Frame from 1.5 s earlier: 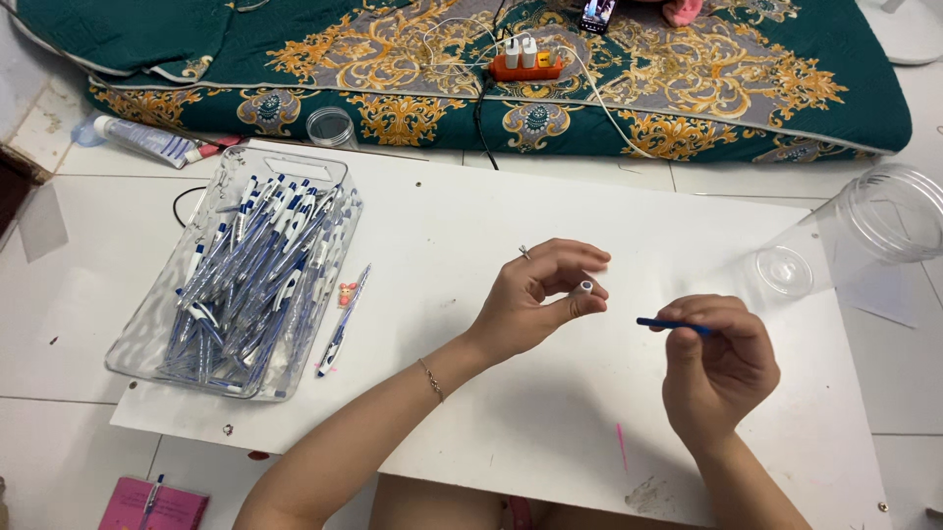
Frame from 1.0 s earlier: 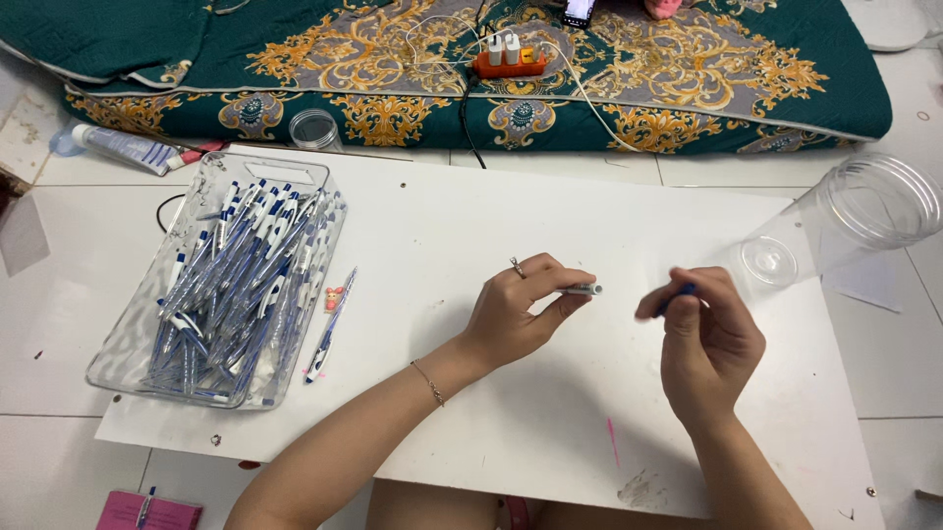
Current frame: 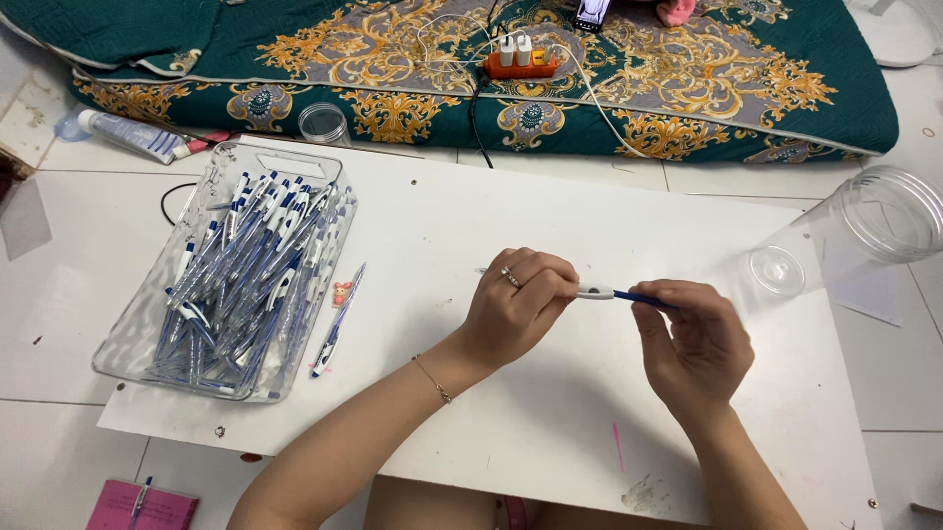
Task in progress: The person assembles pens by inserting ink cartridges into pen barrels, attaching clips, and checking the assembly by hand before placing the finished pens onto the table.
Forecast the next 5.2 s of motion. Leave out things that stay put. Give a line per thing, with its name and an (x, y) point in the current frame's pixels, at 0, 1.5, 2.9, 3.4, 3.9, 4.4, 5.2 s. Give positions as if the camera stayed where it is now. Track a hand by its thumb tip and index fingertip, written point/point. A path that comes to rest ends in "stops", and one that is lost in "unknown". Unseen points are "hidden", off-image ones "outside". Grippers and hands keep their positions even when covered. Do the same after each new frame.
blue pen plunger: (645, 300) (619, 292) hidden hidden hidden hidden hidden
bunch of blue and white pens: hidden hidden (229, 248) (207, 248) outside (382, 316) (429, 262)
left hand: (577, 280)/(572, 294) (582, 296)/(573, 283) (290, 241)/(250, 206) (245, 246)/(249, 239) (143, 309)/(41, 299) (430, 330)/(435, 275) (472, 292)/(431, 222)
right hand: (634, 305)/(657, 297) (649, 317)/(612, 267) (549, 333)/(534, 329) (548, 335)/(533, 331) (547, 334)/(534, 331) (546, 337)/(531, 335) (541, 341)/(527, 337)

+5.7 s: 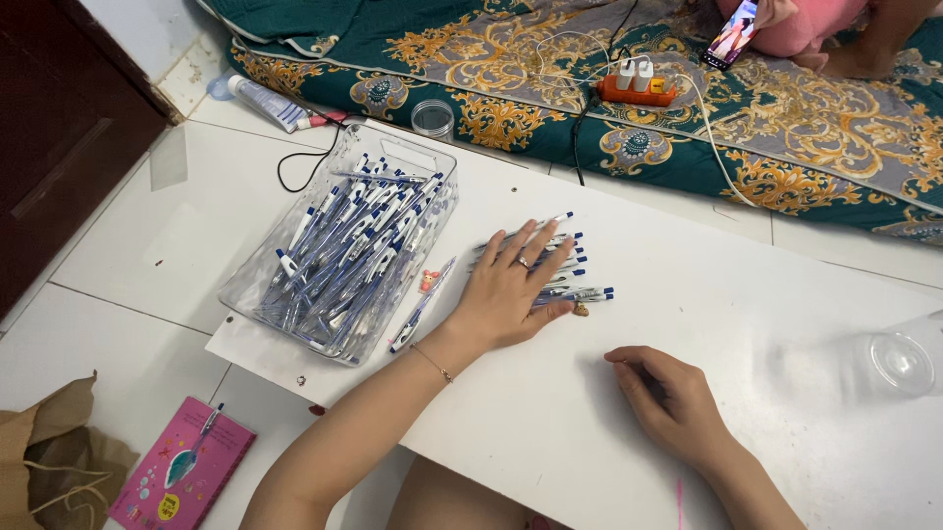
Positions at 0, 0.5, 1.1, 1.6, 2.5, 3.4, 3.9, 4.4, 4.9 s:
blue and white click pen: (421, 306) (421, 306) (464, 304) (500, 302) (504, 298) (509, 334) (620, 411) (668, 397) (801, 423)
clear pen with white grip: hidden (558, 334) (560, 336) (558, 349) (559, 358) (603, 372) (636, 383) (639, 342) (646, 351)
left hand: (572, 304)/(572, 242) (448, 269)/(453, 261) (475, 247)/(479, 247) (528, 251)/(548, 255) (529, 255)/(542, 256) (566, 298)/(572, 305) (676, 379)/(671, 417) (659, 320)/(695, 347) (648, 352)/(675, 332)
right hand: (623, 372)/(610, 363) (610, 377)/(597, 344) (617, 372)/(600, 346) (619, 370)/(603, 350) (620, 370)/(602, 351) (662, 351)/(644, 352) (687, 340)/(664, 332) (655, 376)/(632, 358) (723, 384)/(711, 356)

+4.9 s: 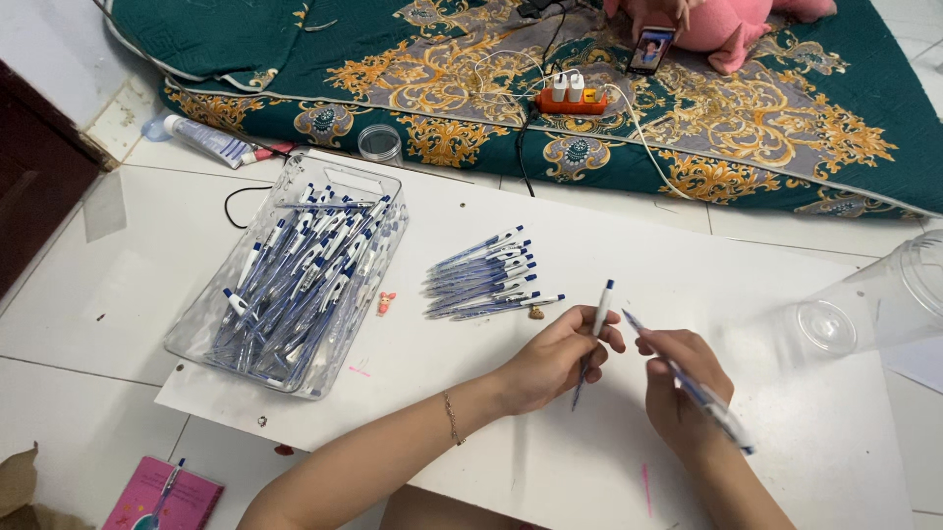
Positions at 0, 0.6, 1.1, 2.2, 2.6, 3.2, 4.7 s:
blue and white click pen: (688, 383) (695, 378) (679, 391) (766, 326) (724, 321) (685, 362) (759, 326)
clear pen with white grip: (592, 343) (605, 343) (602, 338) (607, 368) (587, 376) (649, 342) hidden
blue pen plunger: hidden hidden hidden (685, 327) (706, 337) (740, 355) (740, 355)
left hand: (593, 344)/(616, 322) (606, 339)/(635, 315) (605, 342)/(626, 326) (609, 375)/(652, 344) (605, 331)/(620, 332) (590, 318)/(595, 317) (613, 359)/(606, 366)
right hand: (658, 363)/(646, 339) (638, 347)/(641, 339) (625, 348)/(623, 353) (727, 297)/(711, 325) (711, 322)/(718, 325) (636, 349)/(629, 325) (740, 328)/(749, 356)

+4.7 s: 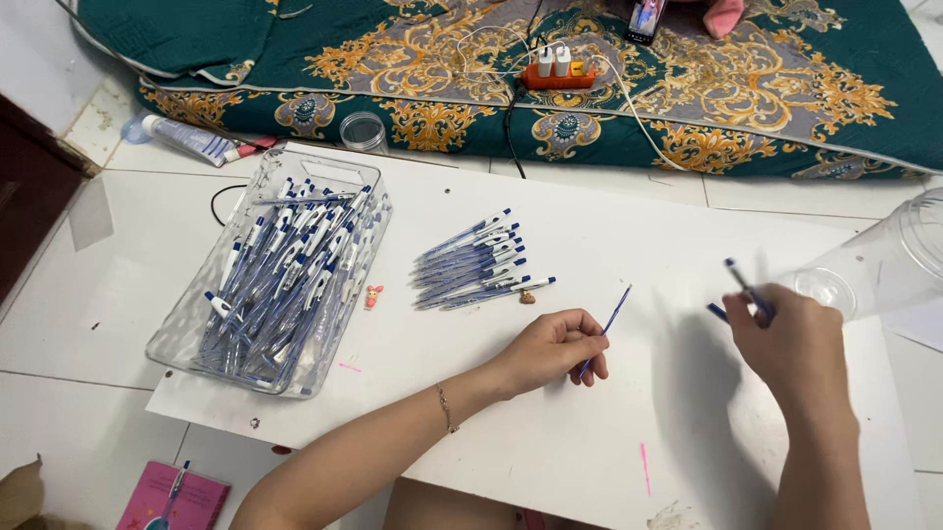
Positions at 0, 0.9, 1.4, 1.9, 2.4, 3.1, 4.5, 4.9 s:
blue and white click pen: (754, 297) (756, 317) (739, 320) (820, 294) outside (769, 299) (724, 286) (755, 318)
clear pen with white grip: hidden hidden hidden (838, 281) (818, 304) (794, 333) (760, 286) (760, 286)
thin blue ink cartridge: (607, 327) (634, 336) (664, 296) (678, 296) (685, 301) (698, 297) (684, 299) (684, 299)
left hand: (605, 340)/(597, 348) (610, 355)/(606, 367) (653, 326)/(655, 328) (668, 335)/(669, 335) (699, 364)/(723, 339) (689, 360)/(684, 343) (582, 288)/(575, 283) (529, 294)/(527, 278)
right hand: (735, 301)/(746, 329) (755, 340)/(769, 369) (732, 352)/(762, 367) (795, 268)/(805, 296) outside (752, 298)/(767, 300) (712, 290)/(699, 285) (725, 277)/(680, 329)

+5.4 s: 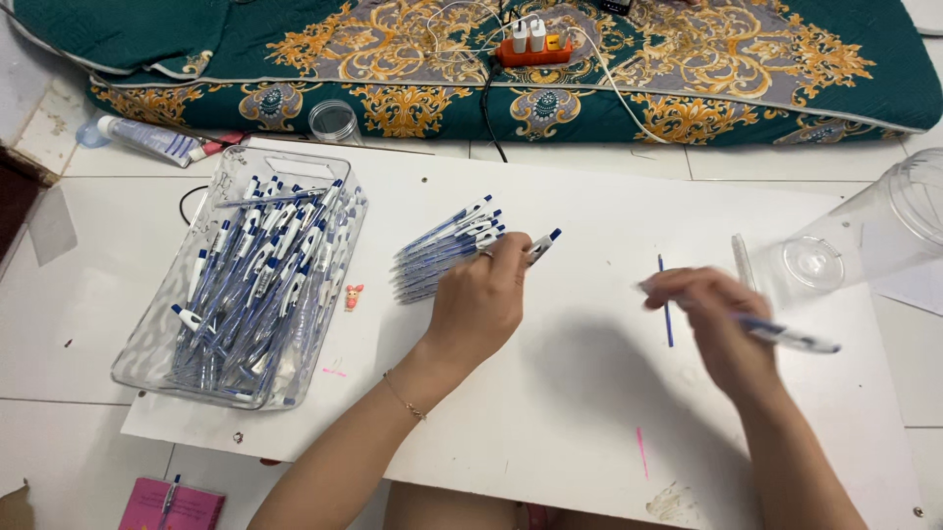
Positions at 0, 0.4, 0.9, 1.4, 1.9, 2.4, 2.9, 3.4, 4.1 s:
blue and white click pen: (744, 321) (665, 372) (661, 371) (716, 356) (717, 319) (866, 293) (740, 284) (765, 277) (755, 296)
clear pen with white grip: (513, 268) (562, 292) (578, 311) (577, 317) (587, 331) (568, 346) (570, 372) (638, 293) (711, 273)
blue pen plunger: hidden hidden hidden hidden hidden (745, 266) (721, 319) stops
left hand: (519, 256)/(524, 250) (561, 302)/(581, 261) (582, 319)/(601, 281) (577, 326)/(600, 280) (577, 345)/(623, 301) (565, 348)/(623, 300) (588, 316)/(594, 319) (563, 287)/(565, 287) (600, 336)/(622, 341)
right hand: (695, 285)/(661, 285) (607, 331)/(610, 323) (602, 329)/(605, 320) (689, 299)/(646, 320) (639, 288)/(634, 297) (796, 237)/(788, 259) (719, 284)/(728, 306) (732, 260)/(678, 271) (699, 276)/(683, 279)

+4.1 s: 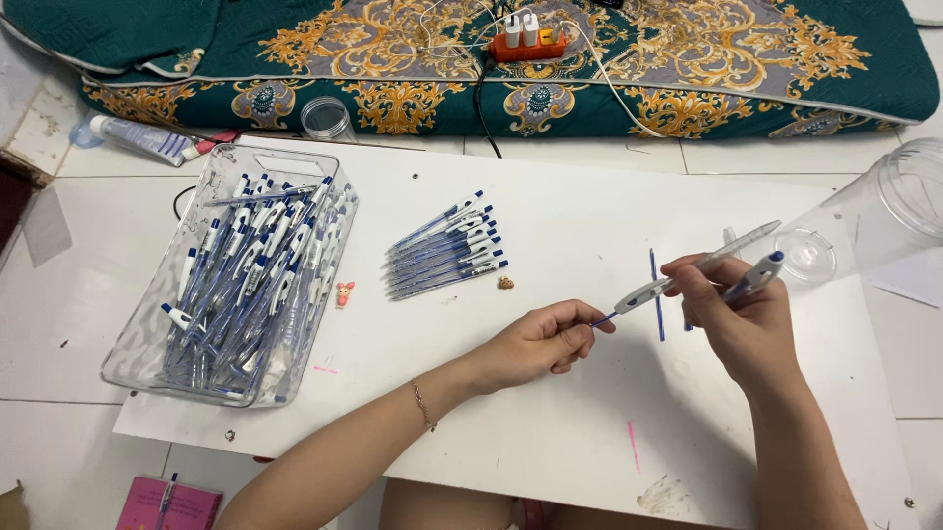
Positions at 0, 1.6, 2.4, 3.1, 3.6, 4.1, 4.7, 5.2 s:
blue and white click pen: (741, 287) (935, 276) (709, 267) (720, 249) (717, 241) (720, 244) (732, 249) (737, 273)
clear pen with white grip: (732, 247) (732, 247) (691, 238) (691, 225) (688, 227) (686, 227) (693, 233) (703, 237)
clear pen with white grip: (697, 265) hidden (689, 231) (693, 217) (691, 220) (690, 220) (691, 223) (695, 226)
thin blue ink cartridge: (598, 322) (617, 326) (614, 327) (616, 330) (615, 329) (615, 328) (612, 314) (607, 289)
left hand: (588, 329)/(611, 334) (587, 342)/(604, 350) (587, 342)/(601, 349) (587, 344)/(602, 352) (586, 342)/(601, 350) (585, 342)/(601, 350) (597, 339)/(594, 347) (599, 309)/(589, 320)
right hand: (686, 268)/(670, 271) (940, 230)/(913, 299) (736, 284)/(711, 261) (709, 252)/(711, 232) (744, 252)/(711, 225) (739, 252)/(708, 220) (754, 252)/(726, 212) (731, 277)/(739, 290)

